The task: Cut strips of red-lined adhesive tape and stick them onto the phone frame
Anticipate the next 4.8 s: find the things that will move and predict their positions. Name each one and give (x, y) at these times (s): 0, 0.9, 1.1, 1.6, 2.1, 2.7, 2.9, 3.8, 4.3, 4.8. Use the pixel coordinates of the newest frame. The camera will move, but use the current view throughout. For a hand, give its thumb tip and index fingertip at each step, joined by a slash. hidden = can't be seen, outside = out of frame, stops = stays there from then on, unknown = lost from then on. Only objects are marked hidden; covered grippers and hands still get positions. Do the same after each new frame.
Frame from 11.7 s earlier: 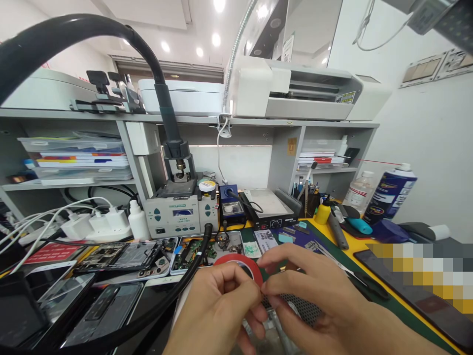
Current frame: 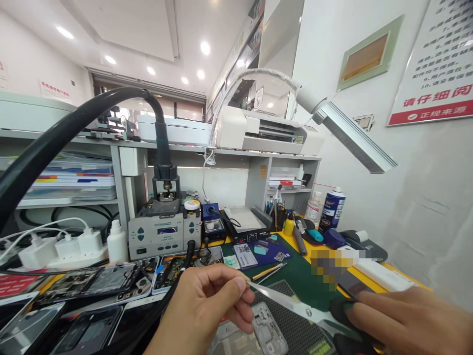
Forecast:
black-handled scissors: hidden (320, 280) (319, 282) (296, 275) hidden hidden hidden hidden hidden hidden
small strip of adhesive tape: (249, 283) (243, 296) (246, 295) (258, 306) (259, 322) (263, 323) (264, 326) (265, 317) (259, 299) (257, 290)
left hand: (254, 274)/(256, 296) (251, 281)/(251, 307) (252, 283)/(252, 306) (259, 300)/(259, 323) (257, 310)/(260, 333) (263, 320)/(265, 348) (262, 329)/(265, 353) (260, 319)/(265, 340) (260, 294)/(260, 316) (259, 285)/(259, 299)

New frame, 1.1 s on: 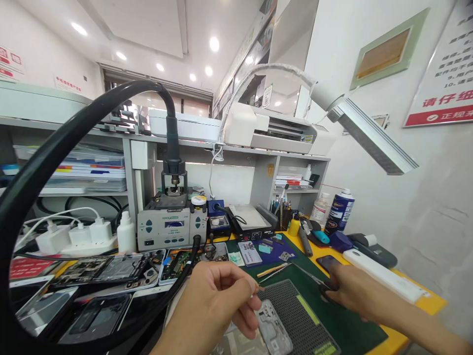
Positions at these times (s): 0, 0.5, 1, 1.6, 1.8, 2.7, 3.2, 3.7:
black-handled scissors: (325, 284) (304, 275) hidden hidden hidden hidden hidden hidden
small strip of adhesive tape: (256, 291) (266, 302) (267, 318) (271, 320) (272, 323) (274, 314) (267, 296) (265, 287)
left hand: (261, 280)/(261, 302) (267, 297)/(267, 319) (266, 307)/(268, 329) (271, 317)/(272, 345) (270, 326)/(273, 350) (268, 316)/(273, 337) (268, 291)/(268, 313) (268, 281)/(267, 296)
right hand: (330, 294)/(336, 292) (305, 293)/(309, 300) (273, 325)/(274, 326) (286, 337)/(281, 343) (284, 343)/(284, 344) (284, 314)/(284, 322) (274, 297)/(271, 298) (265, 289)/(266, 295)

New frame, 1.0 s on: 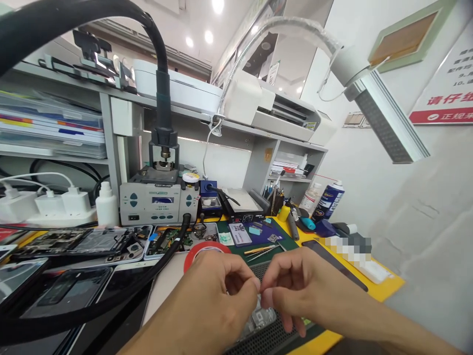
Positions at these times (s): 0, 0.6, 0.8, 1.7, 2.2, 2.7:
small strip of adhesive tape: (259, 295) (264, 297) (264, 300) (267, 292) (262, 275) (260, 266)
left hand: (259, 284)/(259, 305) (264, 294)/(263, 319) (263, 302)/(263, 324) (262, 293)/(264, 312) (263, 269)/(261, 290) (264, 260)/(260, 274)
right hand: (265, 301)/(265, 302) (277, 312)/(272, 318) (275, 318)/(275, 319) (278, 292)/(277, 299) (270, 275)/(265, 276) (260, 267)/(259, 273)

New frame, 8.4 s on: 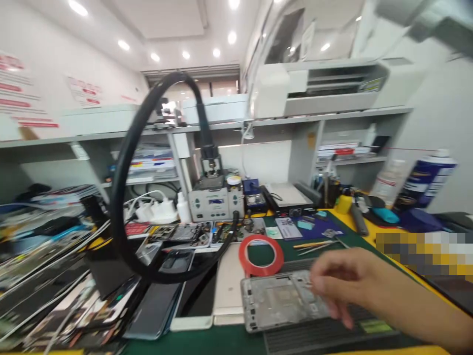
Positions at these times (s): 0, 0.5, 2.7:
small strip of adhesive tape: hidden (294, 300) (315, 294)
right hand: (308, 281)/(314, 294) (310, 301)/(310, 312) (324, 292)/(313, 304)

